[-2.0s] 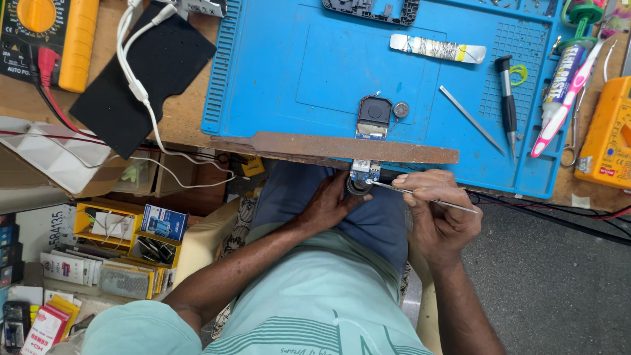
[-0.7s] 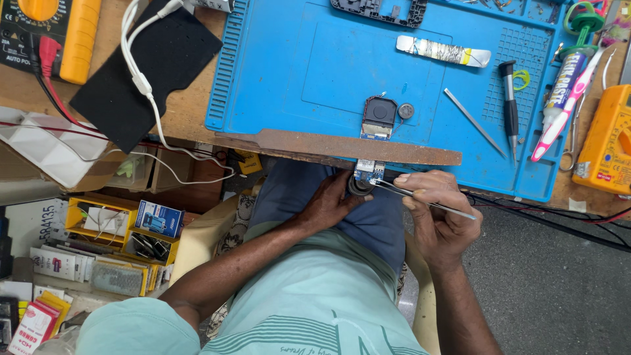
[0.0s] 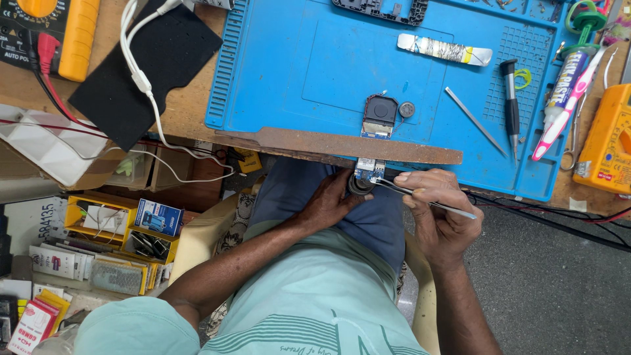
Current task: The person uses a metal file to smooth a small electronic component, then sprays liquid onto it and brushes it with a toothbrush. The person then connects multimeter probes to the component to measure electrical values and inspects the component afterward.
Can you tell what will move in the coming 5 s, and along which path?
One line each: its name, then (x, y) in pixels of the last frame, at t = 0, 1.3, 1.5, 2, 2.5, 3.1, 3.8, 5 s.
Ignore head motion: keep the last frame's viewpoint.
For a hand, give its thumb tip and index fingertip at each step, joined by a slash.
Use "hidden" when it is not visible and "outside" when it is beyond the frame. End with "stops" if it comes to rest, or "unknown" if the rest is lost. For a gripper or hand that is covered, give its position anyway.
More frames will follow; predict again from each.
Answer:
hot air gun handpiece: (360, 184) (351, 201) (337, 183) (313, 182) (318, 183) (322, 187) stops
metal tweezers: (425, 199) (426, 228) (381, 192) (341, 189) (345, 191) (351, 198) stops
left hand: (370, 198)/(363, 159) (361, 218)/(355, 181) (345, 198)/(341, 169) (319, 194)/(316, 167) (323, 195)/(322, 168) (328, 199)/(326, 173) stops
right hand: (403, 196)/(418, 192) (410, 225)/(428, 221) (368, 190)/(377, 186) (332, 185)/(338, 183) (338, 187)/(343, 187) (343, 196)/(348, 194) stops

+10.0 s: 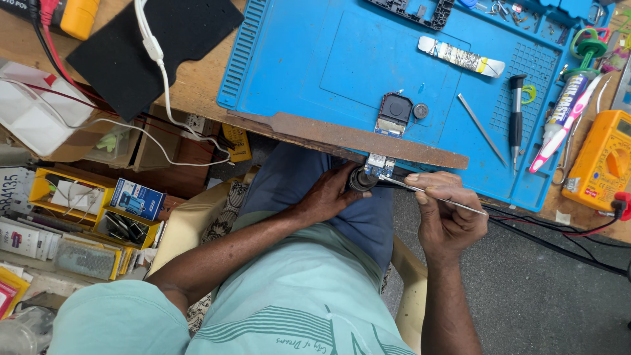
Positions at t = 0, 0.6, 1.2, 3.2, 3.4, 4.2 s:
hot air gun handpiece: (362, 179) (363, 181) (382, 227) outside outside hidden
metal tweezers: (434, 196) (436, 196) (521, 174) (513, 134) stops
rusty flat metal file: (357, 139) (357, 139) (357, 139) hidden hidden (391, 147)
left hand: (369, 195)/(366, 164) (369, 198)/(367, 167) (396, 251)/(398, 219) unknown
right hand: (421, 191)/(430, 189) (425, 193)/(437, 191) (557, 188)/(584, 163) outside outside outside

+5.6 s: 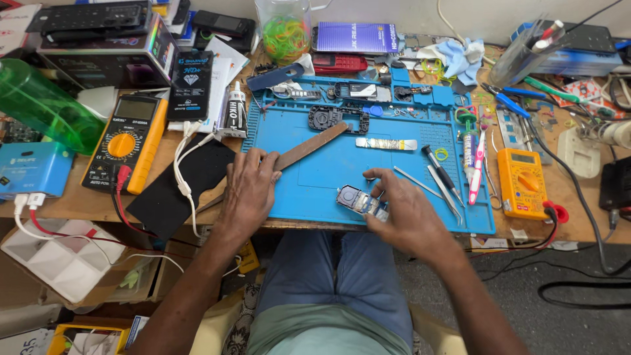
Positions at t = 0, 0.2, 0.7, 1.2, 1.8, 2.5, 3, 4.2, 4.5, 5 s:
phone circuit board: (362, 202) (373, 201) (351, 181) (360, 175) (379, 160) (379, 147) (381, 140) (381, 154) (376, 167) (357, 180)
left hand: (281, 175)/(277, 155) (337, 209)/(335, 164) (335, 205)/(338, 167) (343, 205)/(343, 168) (371, 185)/(373, 167) (372, 178)/(374, 161) (372, 175)/(376, 157) (360, 176)/(355, 150) (348, 181)/(342, 158) (341, 185)/(334, 158)
right hand: (368, 217)/(368, 176) (383, 213)/(373, 173) (364, 194)/(349, 163) (392, 185)/(392, 156) (430, 181)/(439, 169) (432, 174)/(440, 164) (433, 171)/(440, 165) (473, 159)/(478, 143) (568, 179)/(578, 166) (630, 195)/outside

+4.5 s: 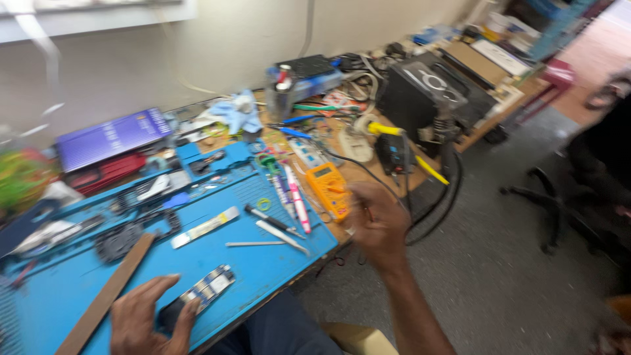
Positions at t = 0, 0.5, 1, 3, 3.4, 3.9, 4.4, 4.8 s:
phone circuit board: (200, 294) (205, 291) (215, 283) (215, 283) (201, 305) (205, 304) (206, 303) (204, 296)
pink and white toothbrush: (297, 197) (297, 197) (297, 197) (297, 197) (297, 197) (298, 182) (331, 165) (338, 154)
left hand: (196, 300)/(174, 281) (200, 291)/(176, 266) (205, 281)/(189, 257) unknown
right hand: (357, 199)/(356, 188) (400, 171)/(401, 157) (388, 165)/(410, 153) (317, 298)/(332, 298) (312, 231)/(314, 213) (316, 203)/(311, 171) (347, 193)/(335, 176) (335, 191)/(335, 168)

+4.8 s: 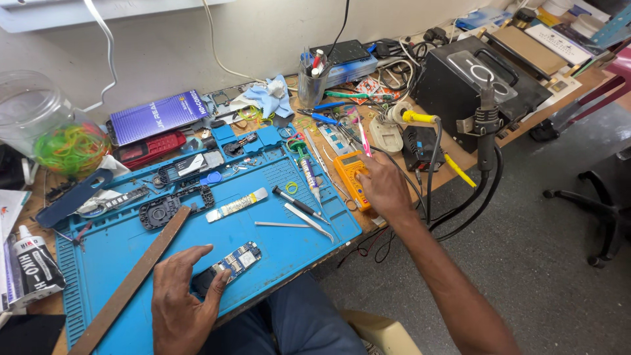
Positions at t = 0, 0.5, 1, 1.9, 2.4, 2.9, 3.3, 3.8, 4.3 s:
pink and white toothbrush: (365, 141) (364, 154) (351, 188) (352, 223) (358, 214) (363, 207) (330, 227) (238, 241) (161, 276)
green spray bottle: hidden hidden hidden hidden outside outside outside (108, 347) (113, 326)
left hand: (228, 272)/(208, 248) (241, 255)/(233, 237) (318, 156)/(324, 155) (333, 199)/(342, 192) (184, 244)/(176, 242) outside outside (155, 320)/(43, 297) (162, 286)/(61, 283)
right hand: (360, 178)/(360, 155) (367, 182)/(360, 163) (367, 228)/(357, 211) (368, 255)/(361, 229) unknown

